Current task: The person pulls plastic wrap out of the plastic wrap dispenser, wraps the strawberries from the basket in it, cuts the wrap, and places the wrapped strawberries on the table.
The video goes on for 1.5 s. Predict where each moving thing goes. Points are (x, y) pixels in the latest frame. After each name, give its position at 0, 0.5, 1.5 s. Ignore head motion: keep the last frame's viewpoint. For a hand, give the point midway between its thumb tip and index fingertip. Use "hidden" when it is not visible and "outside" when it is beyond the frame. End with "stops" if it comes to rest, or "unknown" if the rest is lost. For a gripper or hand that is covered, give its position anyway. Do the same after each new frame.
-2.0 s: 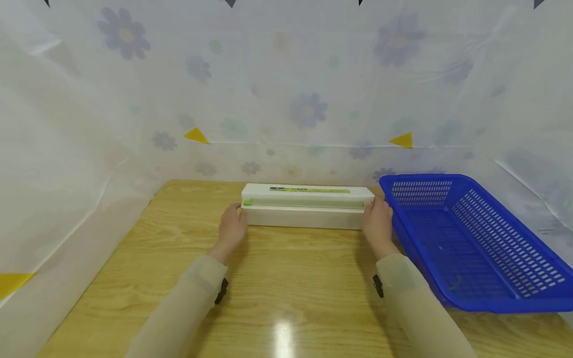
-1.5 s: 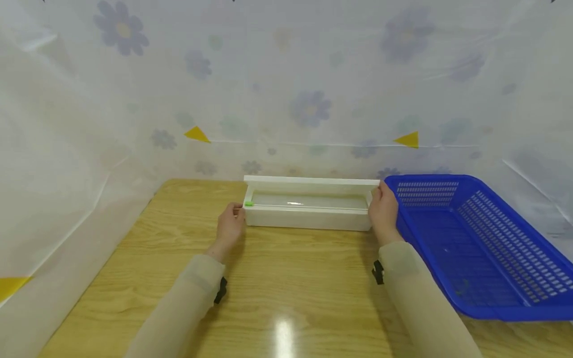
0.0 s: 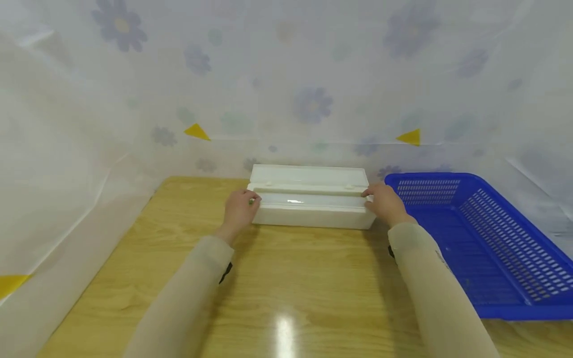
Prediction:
right hand: (368, 199) (366, 191) (372, 180)

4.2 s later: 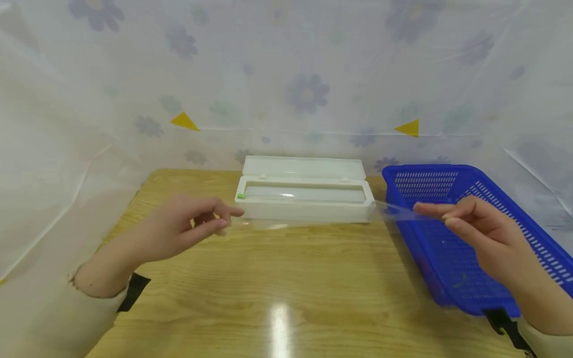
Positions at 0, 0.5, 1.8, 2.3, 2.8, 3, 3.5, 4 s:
clear plastic wrap sheet: (318, 213) (311, 251) (306, 257) stops
left hand: (229, 228) (234, 298) (250, 310) (250, 310) unknown
right hand: (449, 224) (416, 299) (369, 315) (381, 320) (392, 316) (371, 309) (373, 311) (398, 331)

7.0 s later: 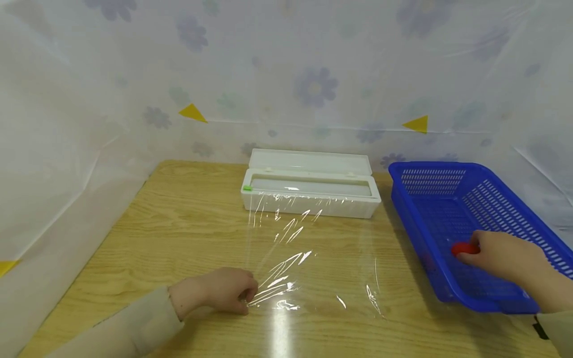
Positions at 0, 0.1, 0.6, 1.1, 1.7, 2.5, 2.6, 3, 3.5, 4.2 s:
red strawberry: (463, 249) (462, 246) (440, 227) (396, 242) (325, 264) (310, 263) (307, 264) stops
right hand: (468, 258) (468, 255) (441, 235) (399, 249) (329, 268) (316, 268) (313, 269) (313, 271) (326, 267) (325, 306)

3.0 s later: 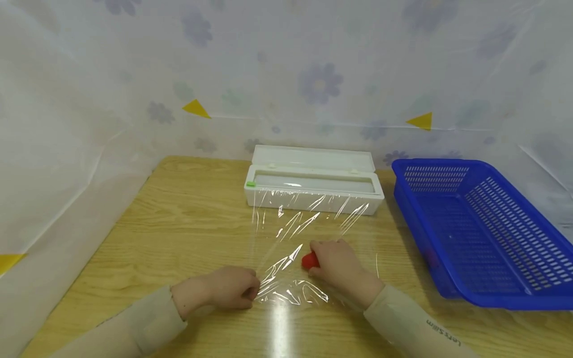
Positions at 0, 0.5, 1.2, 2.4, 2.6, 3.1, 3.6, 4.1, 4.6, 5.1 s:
red strawberry: (311, 262) (308, 264) (308, 264) (302, 259) stops
left hand: (250, 303) (251, 302) (251, 298) (252, 267) (254, 260) (253, 249) (257, 240) (261, 245) (265, 252) (278, 249)
right hand: (315, 267) (329, 263) (327, 301) (350, 273) (352, 270) (362, 268) (357, 255) (354, 258) (360, 256) (354, 247)

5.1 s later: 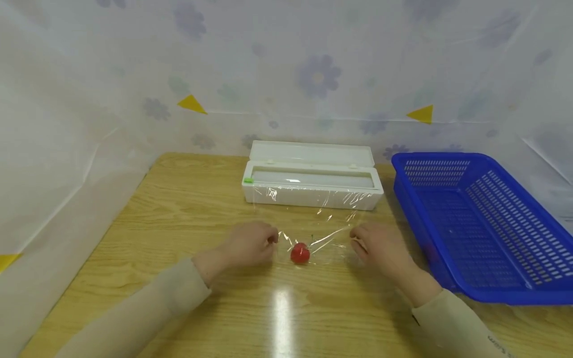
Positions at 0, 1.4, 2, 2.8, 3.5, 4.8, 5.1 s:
clear plastic wrap sheet: (311, 229) (310, 224) (310, 222) (309, 218) (309, 215) (310, 210) (311, 209)
red strawberry: (300, 254) (300, 248) (301, 242) (299, 235) (298, 231) (300, 221) (300, 222)
left hand: (276, 245) (292, 252) (291, 244) (290, 235) (288, 231) (291, 216) (293, 216)
right hand: (352, 243) (326, 251) (325, 243) (320, 235) (319, 228) (313, 224) (315, 231)

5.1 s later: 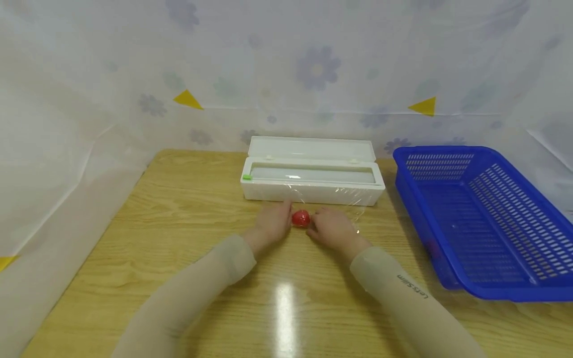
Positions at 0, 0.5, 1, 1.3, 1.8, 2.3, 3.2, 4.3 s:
left hand: (293, 213) (292, 220) (287, 226) (287, 227) (286, 233) (281, 233) (266, 216) (252, 196)
right hand: (315, 229) (322, 227) (323, 231) (325, 233) (330, 233) (336, 235) (341, 231) (345, 222)

